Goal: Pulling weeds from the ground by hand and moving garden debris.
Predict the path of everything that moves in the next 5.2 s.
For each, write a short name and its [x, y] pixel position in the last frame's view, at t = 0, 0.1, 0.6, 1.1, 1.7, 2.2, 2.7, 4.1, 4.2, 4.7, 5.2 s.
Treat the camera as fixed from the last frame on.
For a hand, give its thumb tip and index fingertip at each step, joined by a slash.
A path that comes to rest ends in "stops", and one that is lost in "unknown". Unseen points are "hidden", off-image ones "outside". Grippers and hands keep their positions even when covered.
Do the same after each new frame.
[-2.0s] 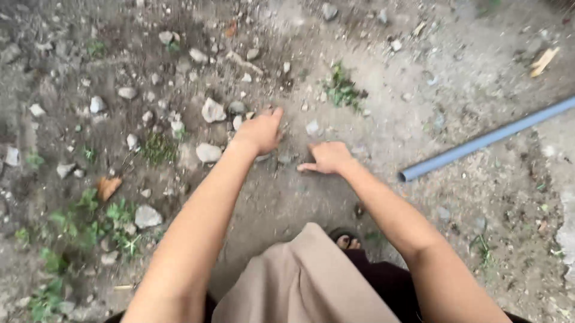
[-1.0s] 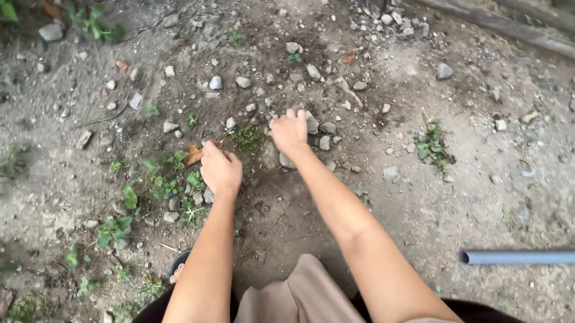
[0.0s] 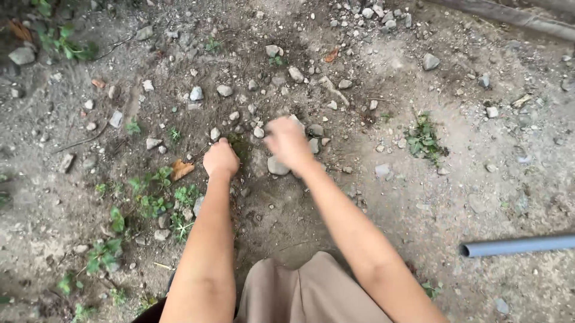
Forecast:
dense small-leaved weed clump: [237, 144] [229, 144] [203, 153] [293, 122] [330, 136] [377, 155] [377, 155] [377, 155] [377, 155] [377, 155] hidden
bunch of light green leafy weeds: [157, 195] [157, 195] [157, 195] [157, 195] [157, 195] [157, 195] [157, 195] [157, 195] [159, 198] [185, 136] [464, 56]
left hand: [228, 150]/[225, 148] [226, 151]/[221, 152] [200, 155]/[196, 165] [276, 124]/[269, 124] [406, 124]/[397, 103] [186, 166]/[160, 154] [154, 195]/[116, 191] [153, 204]/[153, 194] [157, 205]/[158, 194] [190, 139]/[192, 138] [455, 54]/[448, 54]
right hand: [267, 141]/[271, 134] [239, 156]/[239, 134] [212, 137]/[220, 130] [300, 123]/[307, 120] [418, 103]/[441, 90] [189, 167]/[191, 148] [183, 189]/[188, 191] [170, 187]/[163, 185] [173, 192]/[163, 188] [202, 136]/[204, 135] [459, 60]/[460, 59]

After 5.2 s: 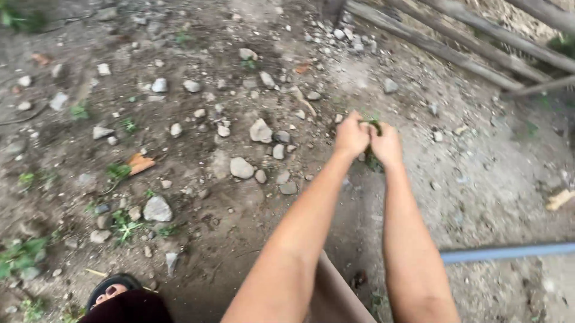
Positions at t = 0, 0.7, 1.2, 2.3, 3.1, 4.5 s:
bunch of light green leafy weeds: [371, 127] [387, 148] stops
small spiky grass tuft: [126, 227] [126, 227] [126, 227] [95, 304] [104, 281] [113, 254]
left hand: [366, 123]/[362, 120] [281, 100]/[260, 93] [101, 262]/[81, 266] [143, 265]/[134, 259] [155, 254]/[143, 242] [159, 242]/[158, 237]
right hand: [371, 126]/[372, 124] [280, 99]/[271, 99] [149, 252]/[132, 239] [167, 239]/[170, 233] [174, 229]/[177, 225] [203, 216]/[203, 195]

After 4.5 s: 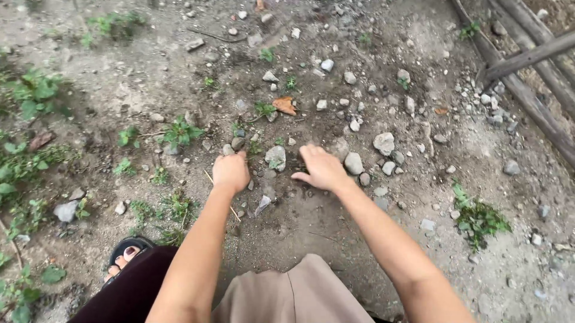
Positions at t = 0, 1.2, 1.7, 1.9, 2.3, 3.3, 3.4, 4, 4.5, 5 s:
small spiky grass tuft: [251, 151] [259, 147] [373, 145] [431, 161] hidden hidden hidden hidden hidden hidden
dark green leafy weed bunch: [181, 134] [181, 134] [181, 134] [181, 134] [181, 134] [181, 134] [181, 134] [192, 135] [186, 145] [164, 185]
left hand: [242, 168]/[242, 164] [250, 151]/[247, 154] [374, 151]/[368, 153] [439, 169]/[429, 170] [522, 210]/[517, 174] [177, 127]/[165, 126] [175, 130]/[164, 129] [184, 138]/[175, 135] [197, 149]/[196, 145] [174, 153]/[174, 160]
right hand: [295, 170]/[304, 155] [289, 146]/[290, 146] [401, 150]/[406, 152] [468, 176]/[470, 179] [522, 201]/[555, 196] [225, 127]/[225, 122] [230, 127]/[230, 120] [207, 132]/[219, 125] [208, 150]/[213, 143] [193, 189]/[193, 181]

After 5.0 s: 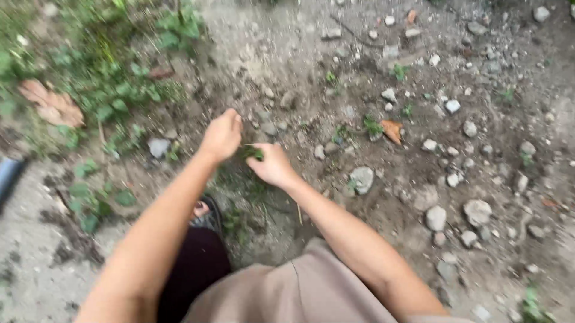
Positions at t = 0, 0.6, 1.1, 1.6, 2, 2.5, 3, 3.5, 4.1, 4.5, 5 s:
dark green leafy weed bunch: [252, 153] [250, 112] [302, 139] [358, 116] [334, 126] [341, 130] [303, 124] [312, 84] [337, 87] [335, 100] [325, 96]
left hand: [240, 119]/[237, 125] [241, 107]/[233, 112] [287, 116]/[279, 119] [299, 120]/[290, 118] [312, 130]/[308, 125] [296, 143]/[291, 143] [292, 120]/[287, 122] [293, 115]/[287, 118] [295, 119]/[290, 122] [295, 123]/[288, 122] [288, 126]/[283, 126]
right hand: [249, 160]/[250, 152] [264, 116]/[265, 112] [304, 128]/[313, 129] [359, 121]/[353, 115] [330, 132]/[340, 131] [332, 141]/[334, 138] [314, 122]/[315, 117] [318, 85]/[324, 81] [344, 88]/[346, 87] [350, 92]/[351, 92] [335, 100]/[336, 98]

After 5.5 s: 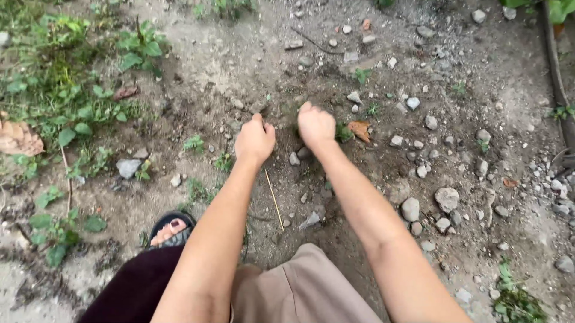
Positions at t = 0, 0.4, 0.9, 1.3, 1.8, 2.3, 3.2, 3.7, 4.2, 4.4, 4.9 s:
dark green leafy weed bunch: [340, 133] [373, 148] [533, 247] [533, 246] [565, 281] stops
small bushy green weed: hidden hidden outside outside outside outside outside [308, 54] [329, 71] [336, 28] [323, 20]
left hand: [268, 128]/[260, 128] [324, 134]/[317, 134] [472, 204]/[462, 198] [542, 261]/[510, 217] [558, 203]/[513, 161] [450, 90]/[403, 68] [309, 48]/[280, 51] [299, 60]/[290, 71] [329, 72]/[316, 88] [322, 30]/[310, 55] [290, 35]/[283, 45]
right hand: [310, 116]/[312, 114] [374, 138]/[372, 133] [504, 238]/[502, 234] [483, 251]/[508, 243] [526, 213]/[545, 205] [440, 119]/[453, 109] [328, 38]/[334, 49] [305, 85]/[310, 85] [328, 88]/[331, 90] [336, 43]/[336, 48] [327, 15]/[332, 26]

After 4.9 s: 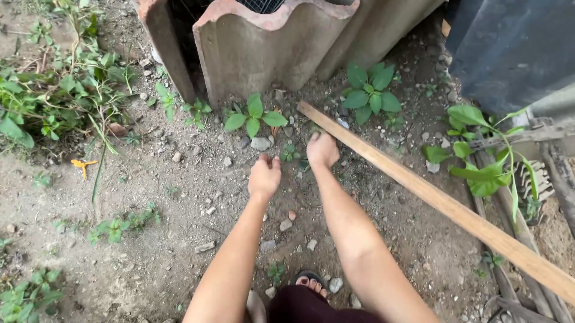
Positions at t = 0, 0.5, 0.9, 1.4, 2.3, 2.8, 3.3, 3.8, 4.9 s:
small bushy green weed: [305, 163] [291, 169] [304, 173] [286, 156] [282, 164] [286, 172] hidden hidden hidden
broad-leaved green seedling: [254, 117] [254, 117] [254, 117] [287, 109] [285, 124] [305, 139] [339, 153] [481, 237] outside
small light green weed sprigs: [182, 106] [182, 106] [182, 106] [182, 106] [182, 106] [227, 106] [329, 181] [528, 306] hidden
left hand: [277, 159]/[271, 163] [272, 152]/[267, 156] [269, 149]/[266, 153] [251, 142]/[248, 145] [252, 117]/[229, 116] [232, 117]/[232, 109] [317, 169]/[312, 149] [451, 244]/[454, 208] outside/[527, 267]
right hand: [315, 132]/[321, 139] [291, 162]/[296, 149] [312, 154]/[310, 153] [279, 118]/[284, 125] [284, 131]/[286, 129] [294, 143]/[292, 141] [321, 149]/[315, 152] [445, 211]/[431, 213] outside

